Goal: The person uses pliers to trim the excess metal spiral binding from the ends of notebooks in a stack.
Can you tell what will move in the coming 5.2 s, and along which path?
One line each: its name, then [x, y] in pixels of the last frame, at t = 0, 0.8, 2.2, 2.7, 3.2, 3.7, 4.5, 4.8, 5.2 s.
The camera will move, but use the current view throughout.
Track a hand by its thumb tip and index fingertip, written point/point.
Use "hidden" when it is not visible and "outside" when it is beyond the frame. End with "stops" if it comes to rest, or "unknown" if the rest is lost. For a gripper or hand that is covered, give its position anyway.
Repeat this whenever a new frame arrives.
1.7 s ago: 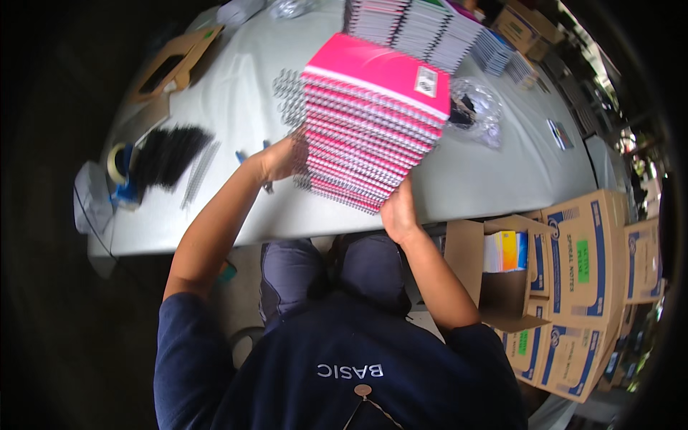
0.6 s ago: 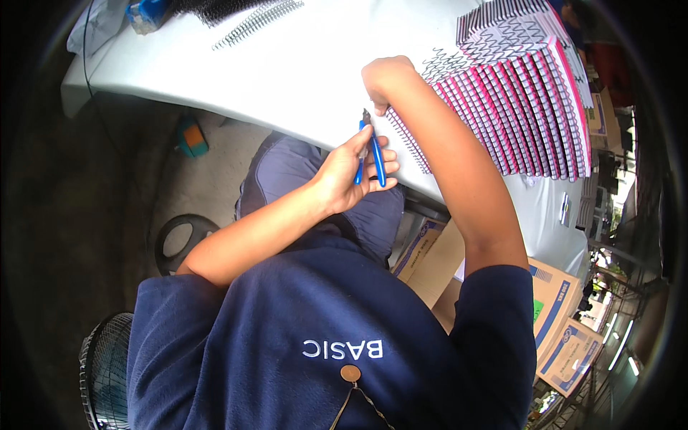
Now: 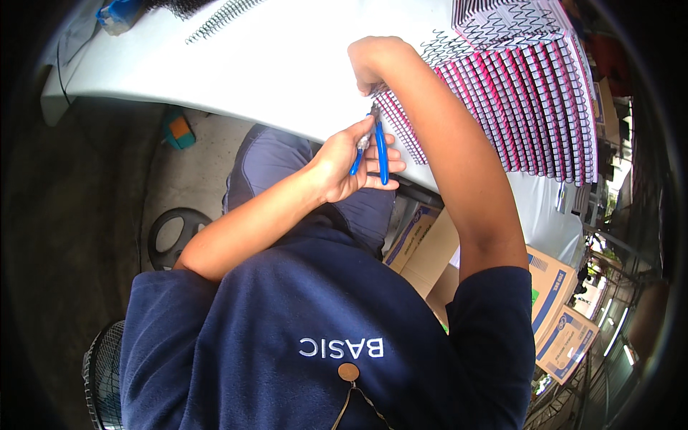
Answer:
blue-handled cutting pliers: [373, 140] [371, 136] [378, 137] [383, 130] [388, 125] [389, 127] [403, 126] [407, 129] [404, 124]
bunch of black spiral wire offcuts: hidden hidden hidden hidden hidden [402, 62] [428, 58] [431, 59] [426, 54]
left hand: [366, 117]/[395, 142] [368, 112]/[388, 138] [377, 109]/[397, 141] [382, 103]/[399, 135] [385, 100]/[404, 133] [387, 101]/[406, 137] [400, 91]/[424, 128] [401, 94]/[428, 134] [400, 89]/[425, 127]
right hand: [370, 94]/[371, 82] [378, 86]/[371, 83] [382, 84]/[373, 82] [390, 79]/[392, 81] [386, 72]/[386, 74] [389, 71]/[397, 72] [423, 72]/[435, 73] [422, 77]/[433, 74] [412, 73]/[423, 71]

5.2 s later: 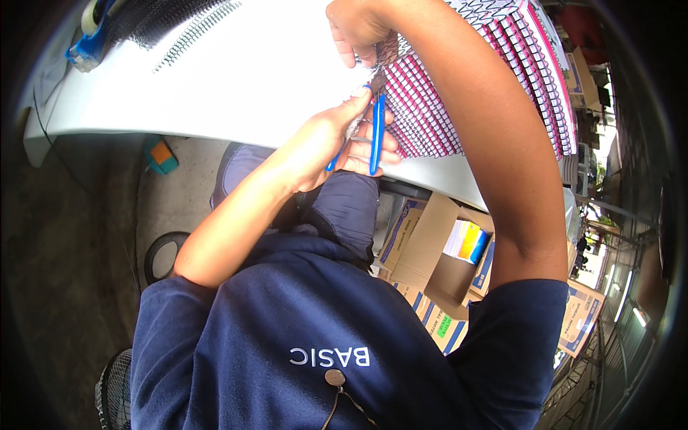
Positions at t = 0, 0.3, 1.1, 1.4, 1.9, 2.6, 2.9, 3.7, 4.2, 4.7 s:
blue-handled cutting pliers: [368, 123] [375, 122] [381, 124] [378, 117] [393, 121] [400, 110] [408, 122] [420, 116] [421, 109] [426, 107]
left hand: [359, 89]/[392, 123] [366, 84]/[396, 118] [368, 88]/[412, 128] [356, 83]/[405, 123] [385, 83]/[419, 124] [388, 69]/[427, 110] [399, 81]/[433, 122] [408, 72]/[446, 119] [406, 67]/[449, 111] [410, 55]/[453, 107]
right hand: [374, 70]/[384, 67] [369, 61]/[363, 64] unknown

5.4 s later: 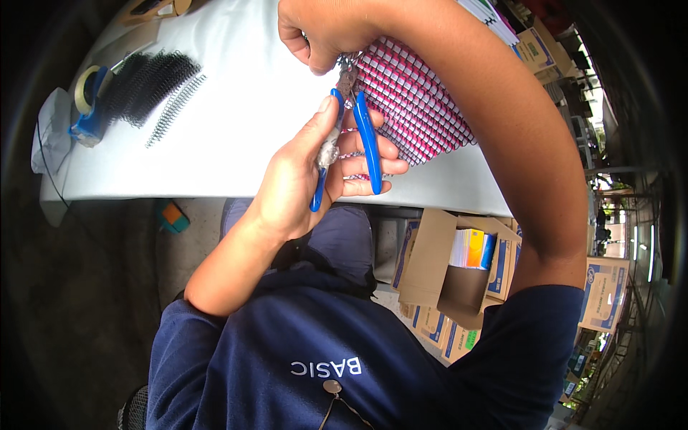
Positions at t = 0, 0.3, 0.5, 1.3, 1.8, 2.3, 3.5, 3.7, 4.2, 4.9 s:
blue-handled cutting pliers: [347, 131] [348, 131] [343, 137] [351, 120] [361, 118] [358, 114] [294, 151] [343, 123] [358, 83] [353, 94]
bunch of black spiral wire offcuts: hidden hidden hidden [324, 52] [317, 50] [300, 35] [482, 104] hidden hidden hidden
left hand: [320, 94]/[380, 119] [319, 99]/[375, 123] [312, 110]/[376, 135] [317, 85]/[385, 120] [324, 78]/[398, 113] [316, 75]/[394, 114] [266, 134]/[326, 145] [288, 90]/[378, 115] [368, 95]/[358, 98] [354, 97]/[343, 108]

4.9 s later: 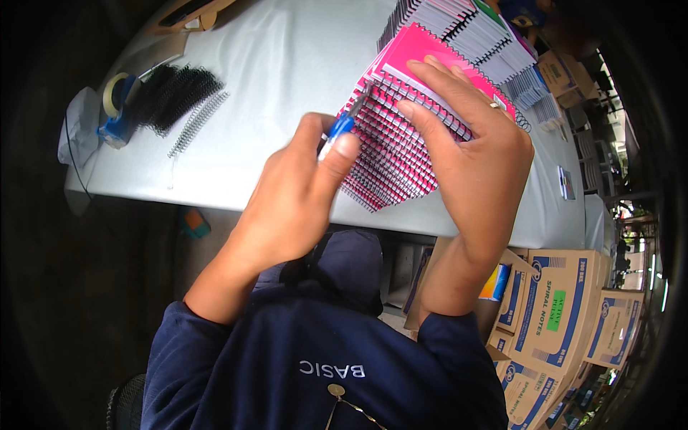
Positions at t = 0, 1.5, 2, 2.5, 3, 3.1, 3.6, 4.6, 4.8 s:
blue-handled cutting pliers: [344, 125] [326, 167] [320, 171] [319, 147] [312, 168] [324, 150] [322, 175] [321, 159] [315, 180]
left hand: [341, 129]/[337, 138] [310, 141]/[358, 163] [316, 149]/[352, 166] [331, 158]/[317, 144] [303, 136]/[350, 169] [323, 148]/[324, 163] [296, 145]/[351, 171] [325, 163]/[327, 162] [299, 150]/[344, 171]
right hand: [410, 103]/[422, 64] [394, 120]/[404, 55] [394, 123]/[402, 56] [395, 123]/[401, 55] [399, 126]/[407, 57] [400, 127]/[407, 58] [400, 129]/[405, 60] [407, 131]/[413, 60] [406, 131]/[412, 60]

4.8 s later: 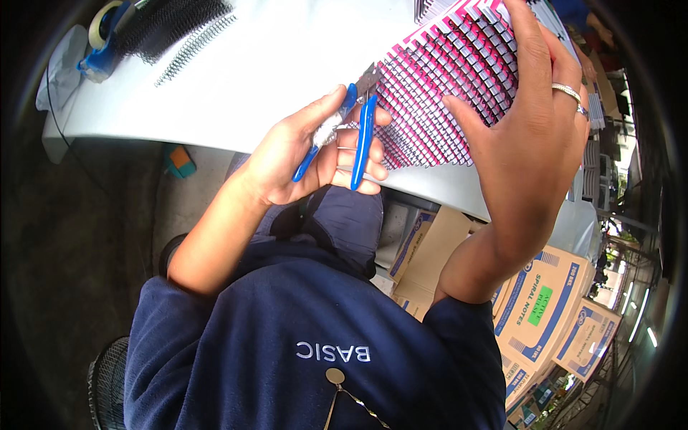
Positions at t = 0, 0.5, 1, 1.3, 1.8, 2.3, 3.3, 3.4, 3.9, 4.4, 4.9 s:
blue-handled cutting pliers: [349, 123] [361, 124] [356, 100] [355, 119] [352, 105] [343, 125] [339, 118] [347, 129] [336, 135] [334, 134] [340, 115]
left hand: [338, 82]/[386, 119] [339, 83]/[396, 124] [365, 105]/[362, 109] [356, 99]/[364, 108] [359, 110]/[340, 102] [344, 106]/[353, 112] [345, 115]/[350, 119] [334, 108]/[362, 128] [326, 105]/[365, 135] [332, 109]/[357, 138] [338, 114]/[337, 127]
right hand: [478, 95]/[520, 25] [479, 97]/[522, 28] [478, 98]/[522, 29] [480, 100]/[523, 28] [484, 99]/[530, 28] [486, 100]/[532, 28] [488, 101]/[531, 24] [488, 101]/[534, 24] [491, 100]/[534, 20] [491, 101]/[533, 21] [505, 105]/[540, 25]

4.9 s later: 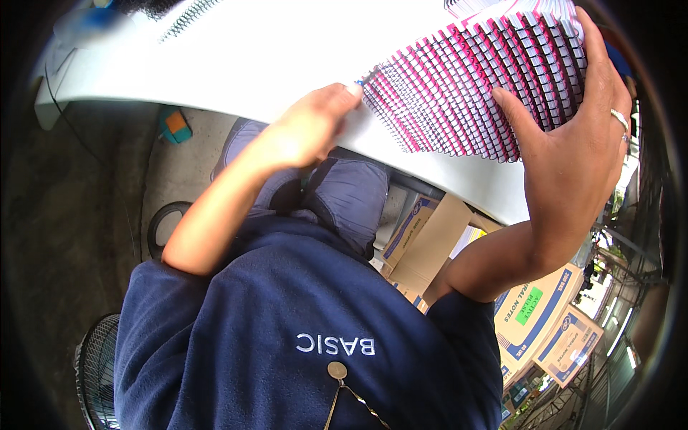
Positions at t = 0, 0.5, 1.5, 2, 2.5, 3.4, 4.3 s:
blue-handled cutting pliers: [358, 86] [343, 114] [341, 118] [342, 119] [337, 118] [331, 113] [339, 94]
left hand: [357, 85]/[352, 99] [337, 80]/[376, 115] [333, 81]/[370, 120] [346, 89]/[353, 122] [340, 84]/[353, 119] [327, 77]/[354, 117] [331, 107]/[310, 102]
right hand: [541, 104]/[594, 39] [546, 109]/[594, 44] [539, 100]/[592, 54] [547, 104]/[595, 66] [550, 106]/[590, 75] [614, 273]/[637, 251] [590, 365]/[605, 352]

